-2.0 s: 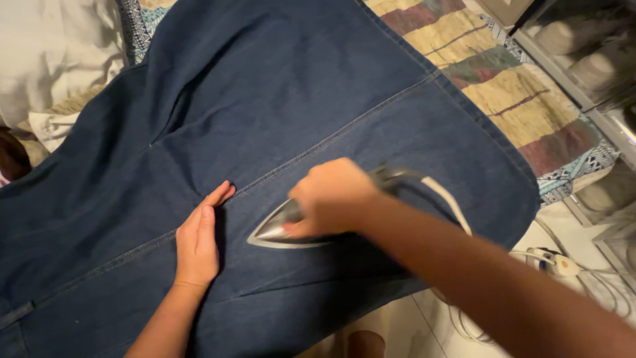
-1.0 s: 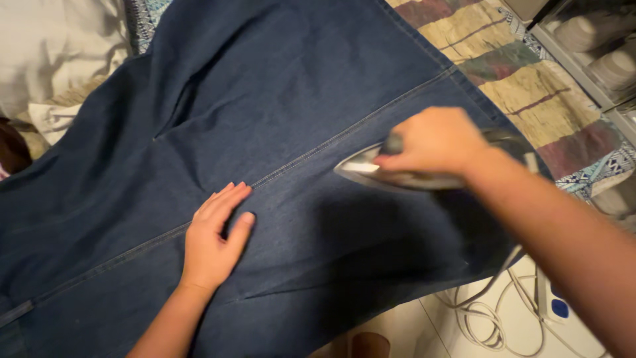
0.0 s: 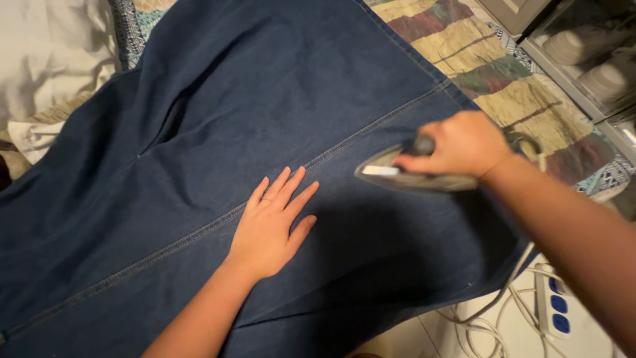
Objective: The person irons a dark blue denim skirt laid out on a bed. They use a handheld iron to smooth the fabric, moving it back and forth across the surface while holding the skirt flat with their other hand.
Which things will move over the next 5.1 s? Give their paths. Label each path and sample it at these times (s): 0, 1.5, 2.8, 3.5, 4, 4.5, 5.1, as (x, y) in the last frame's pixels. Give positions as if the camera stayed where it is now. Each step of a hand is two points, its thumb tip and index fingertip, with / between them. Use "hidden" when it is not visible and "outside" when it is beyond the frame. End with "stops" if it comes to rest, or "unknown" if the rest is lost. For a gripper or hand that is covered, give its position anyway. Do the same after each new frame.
silver clothes iron with dark handle: (432, 164) (477, 142) (508, 158) (312, 235) (220, 289) (334, 214) (377, 197)
left hand: (312, 221)/(315, 184) (313, 222)/(317, 188) (306, 236)/(312, 201) (168, 298)/(159, 251) (94, 303)/(84, 261) (156, 286)/(136, 248) (222, 282)/(218, 239)
right hand: (402, 164)/(433, 149) (455, 103)/(497, 114) (479, 123)/(516, 139) (278, 258)/(312, 237) (181, 320)/(216, 280) (298, 233)/(332, 210) (338, 206)/(372, 186)

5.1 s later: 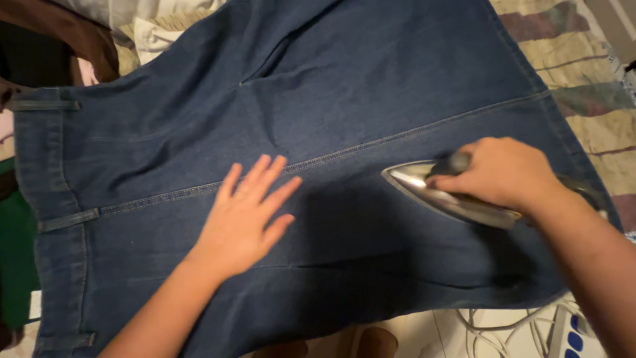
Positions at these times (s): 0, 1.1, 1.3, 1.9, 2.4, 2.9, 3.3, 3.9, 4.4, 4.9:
silver clothes iron with dark handle: (462, 189) (399, 209) (390, 193) (488, 178) (490, 175) (476, 190) (429, 192) (579, 181) (572, 153) (574, 195)
left hand: (291, 220)/(298, 180) (258, 180)/(252, 176) (257, 180)/(251, 176) (282, 199)/(282, 178) (370, 230)/(385, 198) (351, 211)/(363, 181) (338, 192)/(336, 151) (476, 184)/(495, 154) (490, 175)/(505, 146) (469, 197)/(484, 169)
right hand: (419, 185)/(455, 177) (357, 217)/(393, 196) (344, 193)/(387, 189) (446, 166)/(486, 165) (457, 156)/(492, 158) (440, 180)/(480, 175) (396, 185)/(430, 184) (571, 131)/(612, 163) (561, 110)/(606, 134) (552, 153)/(584, 181)

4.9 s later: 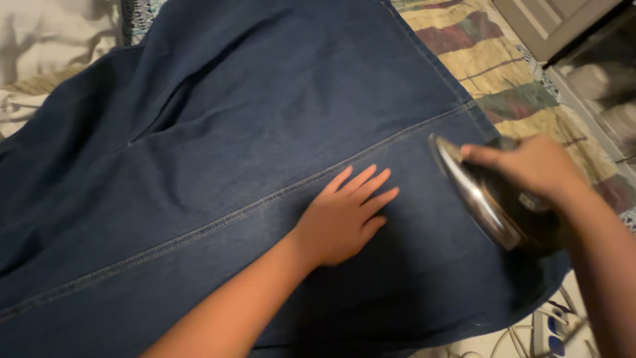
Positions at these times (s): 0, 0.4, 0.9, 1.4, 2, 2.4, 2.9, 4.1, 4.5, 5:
silver clothes iron with dark handle: (494, 192) (438, 183) (374, 204) (230, 277) (209, 290) (323, 218) outside (283, 236) (197, 301) (156, 309)
left hand: (382, 223)/(393, 189) (305, 259)/(315, 219) (240, 275)/(248, 234) (50, 331)/(1, 294) outside outside outside (130, 334)/(127, 292) outside/(39, 314) outside
right hand: (464, 154)/(502, 175) (396, 153)/(444, 153) (328, 186)/(375, 183) (188, 309)/(232, 272) (169, 321)/(206, 280) (284, 217)/(330, 204) outside (246, 235)/(292, 213) (150, 323)/(204, 283) (99, 342)/(160, 287)

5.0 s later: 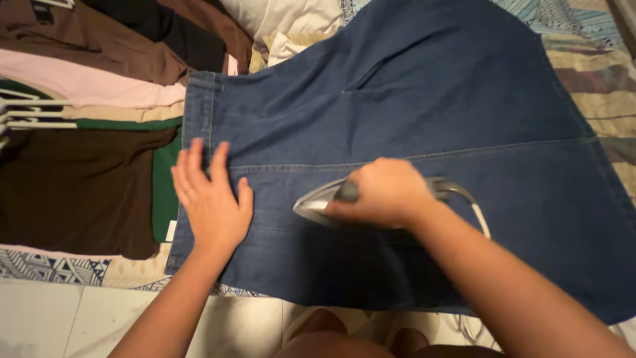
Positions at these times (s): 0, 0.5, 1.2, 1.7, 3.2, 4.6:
silver clothes iron with dark handle: (363, 203) (323, 196) (463, 190) (496, 199) outside (631, 228)
left hand: (246, 181)/(224, 144) (206, 149)/(190, 162) (360, 185)/(372, 157) (416, 199)/(423, 166) (514, 194)/(537, 169) (524, 193)/(548, 168)
right hand: (329, 203)/(363, 192) (284, 198)/(320, 186) (432, 165)/(467, 170) (474, 173)/(506, 186) outside (617, 190)/outside

